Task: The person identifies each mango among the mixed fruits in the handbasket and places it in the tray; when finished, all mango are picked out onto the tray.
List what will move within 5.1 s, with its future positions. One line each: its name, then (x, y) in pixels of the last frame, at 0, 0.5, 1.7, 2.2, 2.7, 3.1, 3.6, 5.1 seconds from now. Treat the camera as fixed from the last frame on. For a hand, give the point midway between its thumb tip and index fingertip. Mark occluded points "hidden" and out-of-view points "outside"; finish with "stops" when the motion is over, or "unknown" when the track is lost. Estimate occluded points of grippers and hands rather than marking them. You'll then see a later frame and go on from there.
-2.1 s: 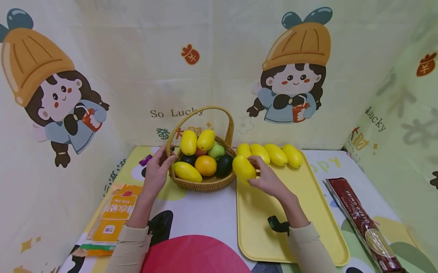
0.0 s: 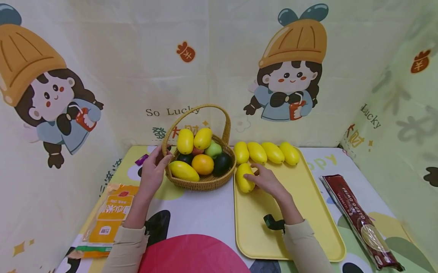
yellow mango: (203, 139) (203, 139) (203, 139) (203, 139) (203, 139) (201, 139) (200, 140) (214, 150)
right hand: (247, 172) (248, 170) (225, 161) (210, 151) (201, 144) (196, 145) (195, 144) (218, 150)

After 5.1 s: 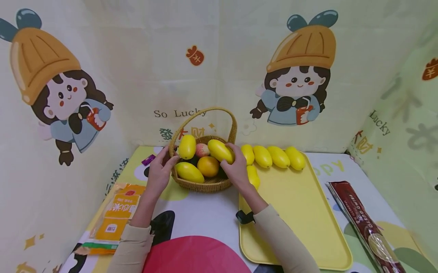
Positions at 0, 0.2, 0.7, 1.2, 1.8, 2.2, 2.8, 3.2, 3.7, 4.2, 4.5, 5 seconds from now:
yellow mango: (220, 152) (224, 152) (239, 155) (250, 160) (264, 166) (268, 173) stops
right hand: (224, 153) (228, 154) (242, 159) (255, 163) (269, 169) (273, 173) (270, 174) (272, 175) (271, 174) (263, 169) (247, 165) (225, 158)

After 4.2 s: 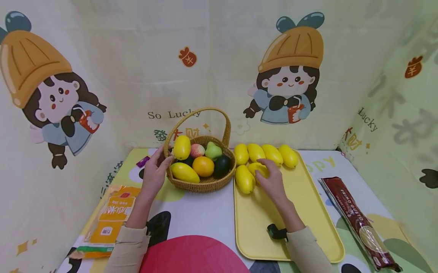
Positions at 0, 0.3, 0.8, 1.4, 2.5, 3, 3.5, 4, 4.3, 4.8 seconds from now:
yellow mango: (182, 147) (182, 147) (182, 147) (182, 147) (182, 147) (183, 147) (186, 151) (194, 150) (204, 153) (214, 156)
right hand: (257, 168) (242, 163) (219, 157) (198, 146) (177, 145) (185, 146) (186, 151) (196, 152) (207, 154) (216, 157)

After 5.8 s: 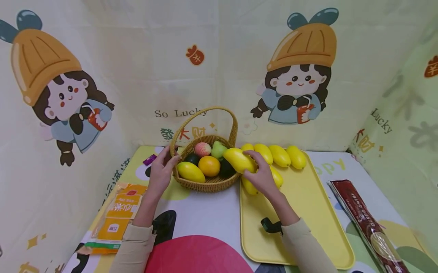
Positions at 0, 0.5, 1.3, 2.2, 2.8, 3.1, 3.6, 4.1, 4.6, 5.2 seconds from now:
yellow mango: (240, 161) (259, 162) (289, 170) (287, 177) stops
right hand: (244, 163) (264, 165) (295, 170) (292, 174) (295, 173) (296, 171) (280, 165) (246, 163) (229, 168) (209, 171)

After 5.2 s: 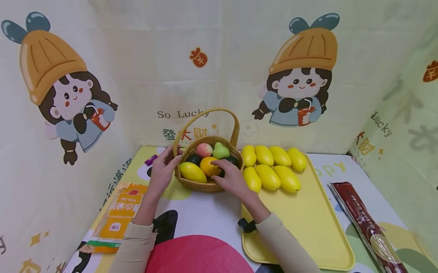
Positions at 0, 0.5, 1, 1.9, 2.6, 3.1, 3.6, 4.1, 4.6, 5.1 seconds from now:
yellow mango: (192, 173) (192, 173) (191, 172) (198, 166) (207, 166) (215, 166) (225, 163) (235, 163) (256, 168) (282, 165)
right hand: (210, 172) (196, 172) (189, 172) (197, 163) (206, 162) (216, 161) (228, 160) (241, 160) (262, 164) (291, 161)

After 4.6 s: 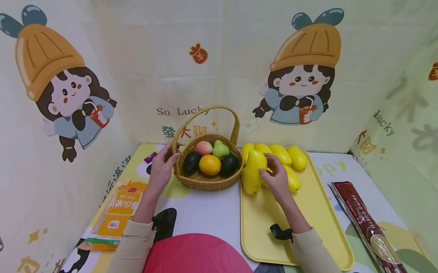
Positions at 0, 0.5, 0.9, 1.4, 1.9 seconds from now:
yellow mango: (256, 167) (282, 164) (304, 169) (310, 179) (307, 181)
right hand: (263, 162) (292, 160) (313, 164) (318, 172) (313, 175)

